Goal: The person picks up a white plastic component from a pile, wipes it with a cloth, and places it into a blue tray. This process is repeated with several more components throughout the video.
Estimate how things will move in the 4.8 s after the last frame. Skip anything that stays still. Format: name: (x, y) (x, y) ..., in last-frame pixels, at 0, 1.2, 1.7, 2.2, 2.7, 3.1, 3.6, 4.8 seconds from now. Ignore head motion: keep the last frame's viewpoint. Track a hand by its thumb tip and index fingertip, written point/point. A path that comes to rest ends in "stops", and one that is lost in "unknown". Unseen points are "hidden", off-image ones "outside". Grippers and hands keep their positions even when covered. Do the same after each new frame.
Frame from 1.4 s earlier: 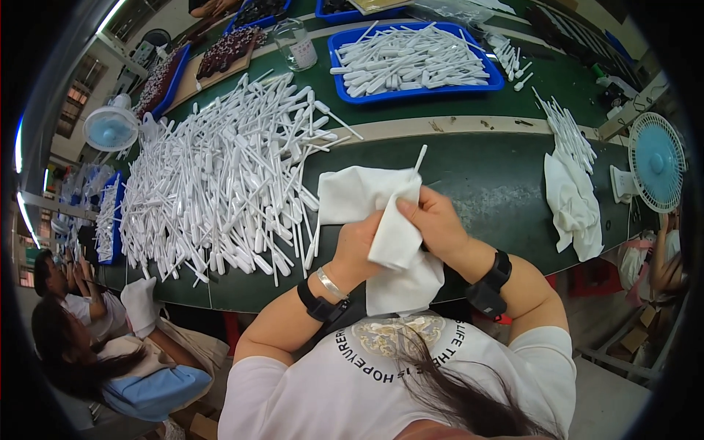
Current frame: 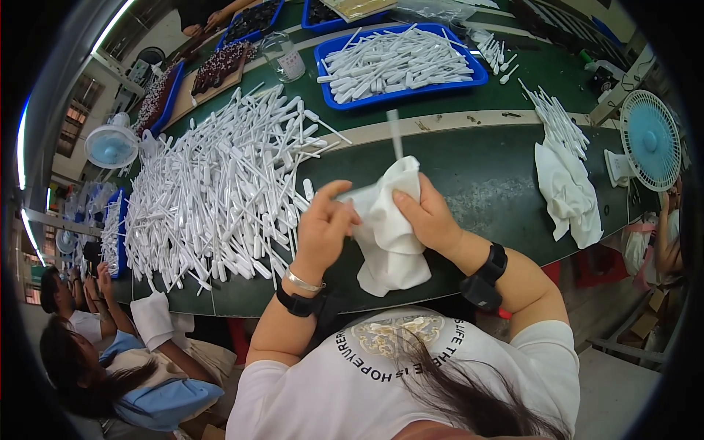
white wiping cloth: (391, 229) (389, 265) (390, 256) (396, 256) (396, 265) (398, 262) (400, 262) (392, 251)
white plastic component: (397, 148) (344, 211) (325, 210) (387, 155) (348, 151) (321, 149) hidden hidden
left hand: (355, 209)/(350, 186) (354, 213)/(359, 217) (337, 207)/(345, 207) (380, 178)/(371, 177) (355, 88)/(353, 79) (322, 169)/(324, 163) (382, 92)/(381, 86) (308, 198)/(313, 189)
right hand: (394, 204)/(389, 190) (380, 228)/(367, 223) (386, 213)/(370, 213) (384, 199)/(369, 210) (372, 223)/(364, 229) (375, 224)/(367, 229) (376, 226)/(367, 230) (385, 205)/(370, 207)

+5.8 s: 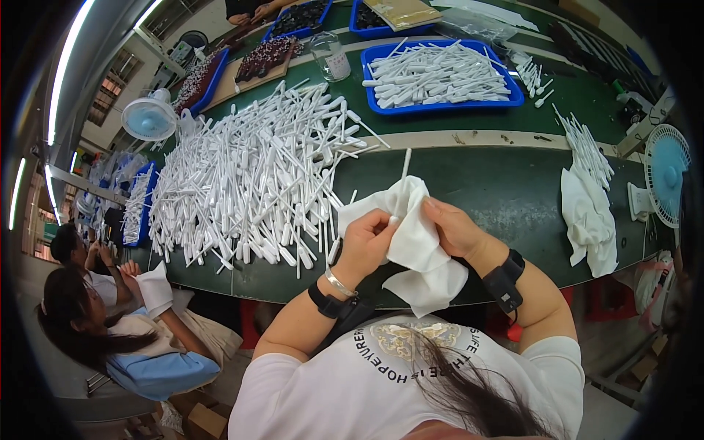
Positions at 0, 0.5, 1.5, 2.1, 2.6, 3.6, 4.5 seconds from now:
white wiping cloth: (414, 240) (417, 230) (404, 245) (405, 275) (405, 266) (410, 266) (420, 278)
white plastic component: (401, 185) (411, 187) (430, 192) (381, 223) (366, 221) (355, 213) (419, 148)
left hand: (397, 223)/(397, 224) (415, 243)/(415, 233) (406, 232)/(406, 229) (375, 217)/(380, 221) (356, 215)/(363, 217) (363, 214)/(373, 213) (424, 167)/(423, 174)
right hand: (426, 200)/(404, 201) (429, 194)/(421, 186) (422, 201)/(412, 196) (395, 250)/(395, 240) (404, 231)/(393, 228) (409, 228)/(394, 223) (398, 253)/(392, 250)

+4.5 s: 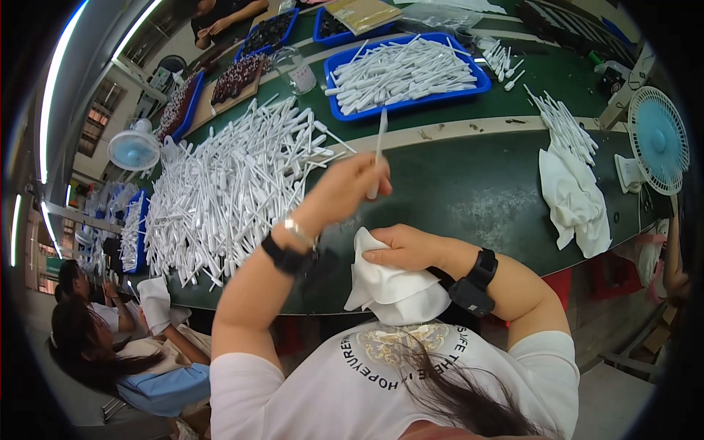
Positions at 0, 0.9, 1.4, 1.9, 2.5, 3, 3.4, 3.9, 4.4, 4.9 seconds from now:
white wiping cloth: (396, 282) (396, 275) (395, 275) (396, 274) (382, 264) (393, 244) (383, 250) (382, 256) stops
white plastic component: (305, 226) (305, 226) (305, 226) (305, 226) (300, 236) (349, 194) (360, 196) (362, 198) (378, 200) (390, 198)
left hand: (385, 171)/(386, 177) (355, 135)/(358, 125) (373, 109)/(368, 101) (315, 245)/(305, 242) (321, 254)/(318, 259) (366, 221)/(369, 222) (377, 236)/(378, 229) (383, 247)/(382, 234) (384, 248)/(381, 234) (368, 240)/(385, 228)
right hand: (369, 259)/(366, 256) (370, 244)/(366, 244) (371, 246)/(365, 245) (374, 244)/(369, 244) (388, 235)/(373, 233) (393, 199)/(378, 195) (384, 219)/(372, 211) (377, 235)/(377, 220) (377, 233)/(375, 219) (381, 224)/(373, 215)

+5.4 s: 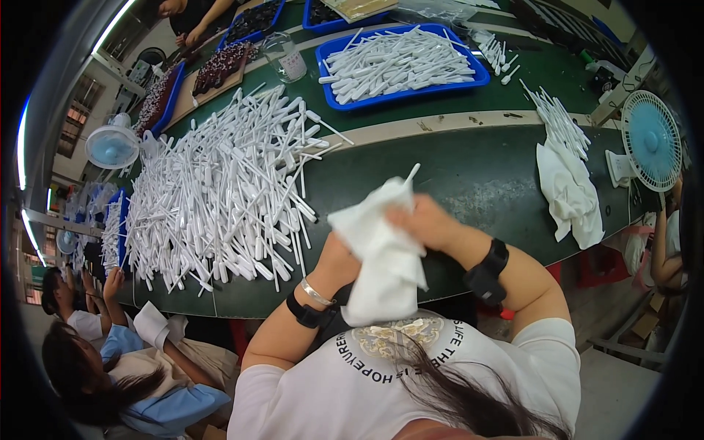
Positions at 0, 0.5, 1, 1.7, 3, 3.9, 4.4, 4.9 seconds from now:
white wiping cloth: (382, 251) (383, 257) (383, 259) (384, 263) (388, 279) (394, 279) (393, 278) (401, 273)
white plastic component: (403, 192) (349, 181) (356, 182) (351, 191) (352, 243) (476, 102) (489, 95) (495, 97)
left hand: (382, 244)/(381, 225) (347, 217)/(354, 213) (351, 215)/(358, 216) (372, 231)/(375, 219) (376, 235)/(375, 232) (461, 109)/(466, 101) (488, 109)/(491, 103) (504, 108)/(497, 102)
right hand: (391, 205)/(381, 203) (383, 230)/(372, 215) unknown

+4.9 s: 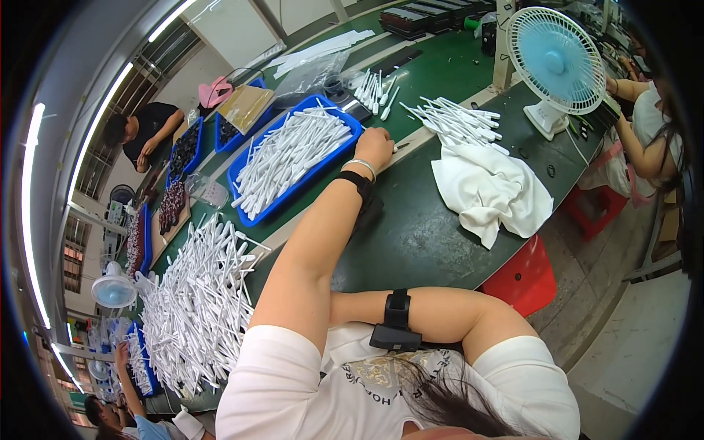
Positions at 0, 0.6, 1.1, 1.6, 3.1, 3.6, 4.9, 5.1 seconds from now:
white wiping cloth: (347, 339) (337, 335) (331, 338) (329, 337) (311, 320) (312, 319) (320, 301) (313, 296)
white plastic component: hidden hidden (269, 344) (285, 333) (289, 273) (297, 272) (306, 292) (293, 274)
left hand: (392, 143)/(386, 140) (258, 314)/(262, 301) (251, 334)/(253, 325) (254, 326)/(255, 320) (296, 306)/(299, 305) (303, 306)/(308, 304) (297, 315)/(292, 314) (285, 306)/(286, 304)
right hand: (297, 324)/(285, 317) (304, 308)/(305, 309) (305, 307)/(306, 307) (304, 307)/(305, 307) (302, 293)/(298, 289) (305, 293)/(303, 292) (310, 268)/(308, 263) (307, 262)/(305, 257)

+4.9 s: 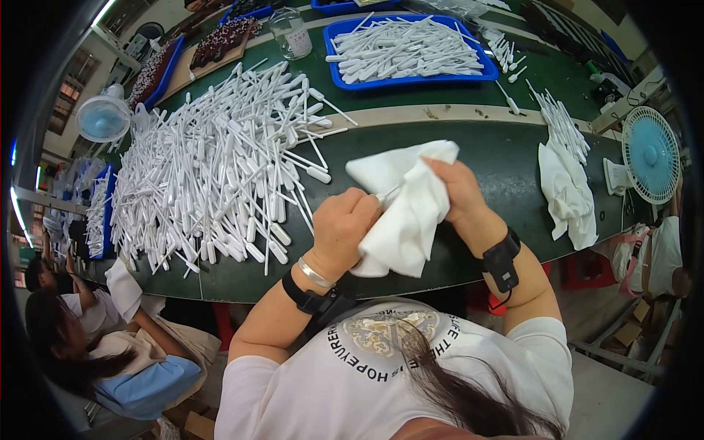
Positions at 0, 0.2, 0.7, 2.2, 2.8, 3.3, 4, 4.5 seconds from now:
white wiping cloth: (405, 207) (406, 198) (395, 218) (385, 248) (393, 247) (399, 243) stops
white plastic component: (396, 189) (392, 163) (399, 161) (331, 185) (362, 206) (390, 72) hidden hidden
left hand: (376, 211)/(375, 208) (365, 195)/(364, 193) (374, 195)/(376, 195) (324, 175)/(332, 181) (374, 198)/(374, 195) (397, 80)/(388, 80) (321, 166)/(323, 159) (312, 181)/(293, 181)
right hand: (420, 166)/(409, 160) (429, 159)/(414, 151) (411, 180)/(395, 173) (381, 210)/(375, 204) (386, 192)/(372, 195) (386, 186)/(375, 197) (383, 193)/(376, 201) (386, 194)/(377, 202)

